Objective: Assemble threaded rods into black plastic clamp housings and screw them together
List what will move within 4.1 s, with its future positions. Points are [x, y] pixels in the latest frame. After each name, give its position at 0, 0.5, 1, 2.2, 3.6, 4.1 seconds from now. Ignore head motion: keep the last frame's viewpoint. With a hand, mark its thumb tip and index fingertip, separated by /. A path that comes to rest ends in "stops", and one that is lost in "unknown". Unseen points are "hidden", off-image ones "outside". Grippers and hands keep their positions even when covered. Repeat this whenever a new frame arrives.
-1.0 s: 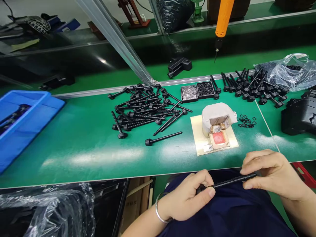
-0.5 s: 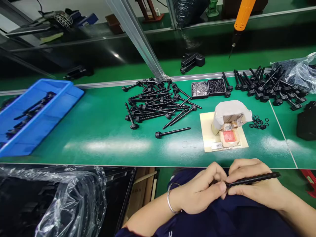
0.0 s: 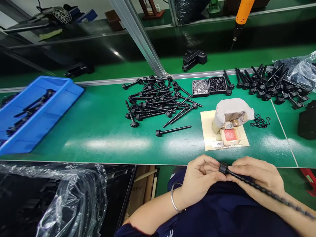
black threaded rod with knob: [262, 190] [238, 198] [235, 203] [266, 80] hidden hidden
black threaded rod with knob: [173, 130] [173, 130] [173, 130] [170, 130] [221, 165] [227, 170]
left hand: [228, 181]/[222, 169] [224, 179]/[226, 168] [225, 186]/[230, 172] [169, 136]/[169, 135] [209, 169]/[210, 174] [213, 174]/[214, 179]
right hand: [229, 177]/[227, 174] [230, 181]/[224, 166] [229, 181]/[223, 175] [251, 82]/[260, 89] [267, 128]/[263, 133] [249, 167]/[253, 161]

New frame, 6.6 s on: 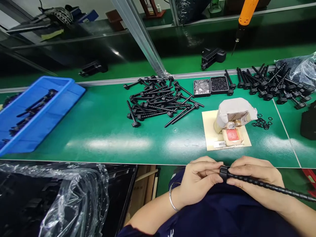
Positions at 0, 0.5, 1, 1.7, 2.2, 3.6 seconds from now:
black threaded rod with knob: [262, 184] [235, 196] [229, 199] [233, 192] [292, 74] [291, 86]
black threaded rod with knob: [185, 114] [185, 114] [185, 114] [185, 114] [186, 111] [203, 169]
left hand: [224, 179]/[224, 167] [222, 176]/[224, 165] [221, 180]/[227, 170] [224, 174]/[231, 163] [181, 118]/[180, 115] [199, 170]/[214, 166]
right hand: [229, 178]/[228, 175] [235, 172]/[226, 168] [222, 181]/[218, 173] [231, 171]/[221, 167] [274, 87]/[280, 96] [258, 147]/[260, 149]

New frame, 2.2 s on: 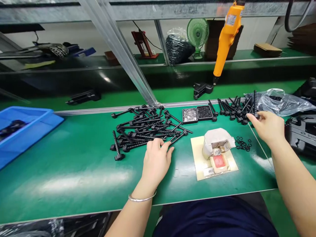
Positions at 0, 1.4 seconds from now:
black threaded rod with knob: [255, 107] [255, 119]
black threaded rod with knob: [176, 140] [193, 206]
left hand: [171, 147]/[170, 144] [189, 208]/[204, 200]
right hand: [247, 116]/[253, 122] [243, 173]/[245, 174]

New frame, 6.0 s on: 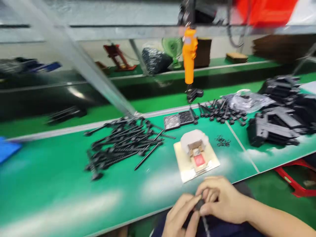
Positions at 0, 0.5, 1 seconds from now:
black threaded rod with knob: [204, 221] outside outside
right hand: [196, 219]/[194, 202] [201, 212]/[191, 204] [205, 210]/[194, 204]

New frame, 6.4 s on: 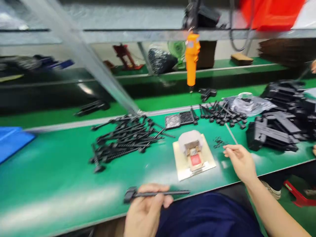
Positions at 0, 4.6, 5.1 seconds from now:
right hand: [225, 150]/[223, 150] [267, 149]/[253, 145] unknown

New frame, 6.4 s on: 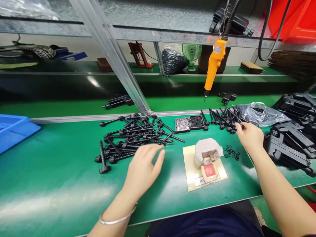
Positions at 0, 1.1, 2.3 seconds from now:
black plastic clamp housing: [228, 98] [223, 96] outside
left hand: [164, 152]/[164, 149] [160, 147]/[164, 140] outside
right hand: [237, 124]/[239, 127] [221, 88]/[224, 88] outside

